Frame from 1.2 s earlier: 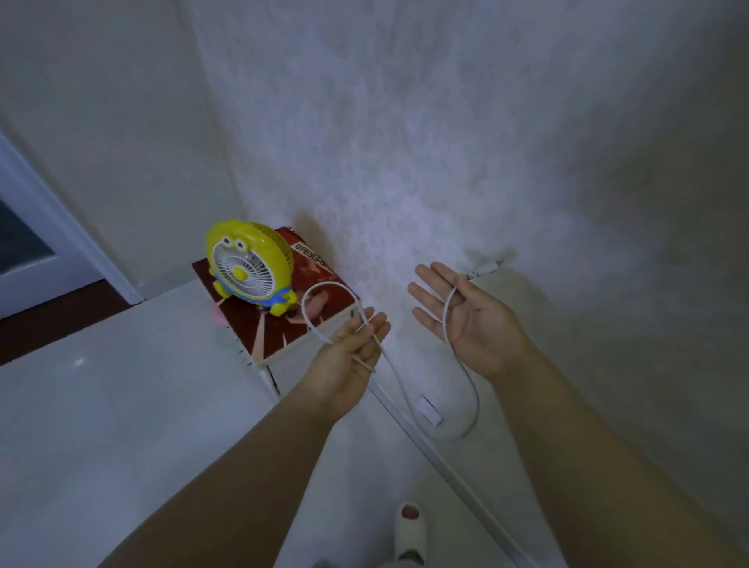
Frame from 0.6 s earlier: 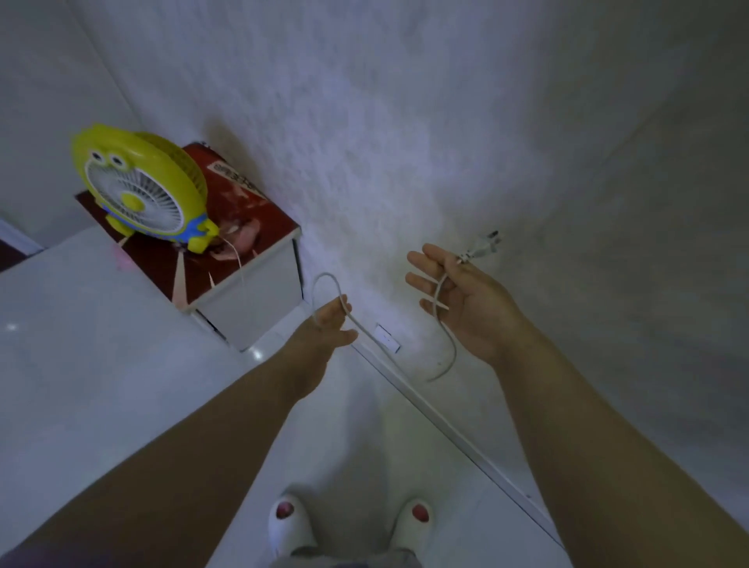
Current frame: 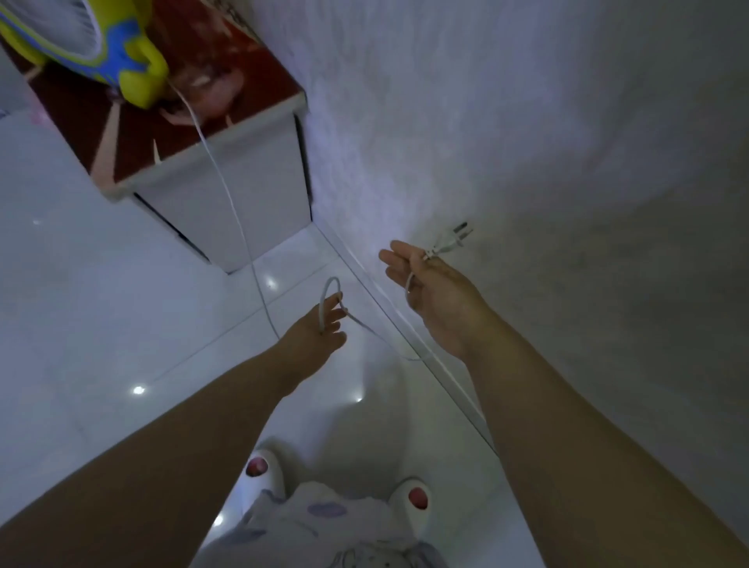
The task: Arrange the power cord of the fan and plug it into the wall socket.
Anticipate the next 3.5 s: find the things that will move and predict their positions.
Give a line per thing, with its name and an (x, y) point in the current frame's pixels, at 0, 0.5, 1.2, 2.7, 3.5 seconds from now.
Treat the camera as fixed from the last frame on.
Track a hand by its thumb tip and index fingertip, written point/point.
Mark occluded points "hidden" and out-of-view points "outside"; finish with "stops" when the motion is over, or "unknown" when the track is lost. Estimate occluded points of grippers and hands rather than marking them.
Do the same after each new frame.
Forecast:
white fan power cord with plug: (349, 315) (339, 320) (327, 326) (295, 351) (290, 356)
left hand: (347, 334)/(343, 294) (326, 328)/(333, 302) (309, 335)/(314, 317) (365, 321)/(367, 316) (355, 325)/(355, 317)
right hand: (411, 252)/(387, 243) (365, 292)/(350, 288) (360, 304)/(349, 300) (371, 326)/(365, 322) (371, 328)/(367, 326)

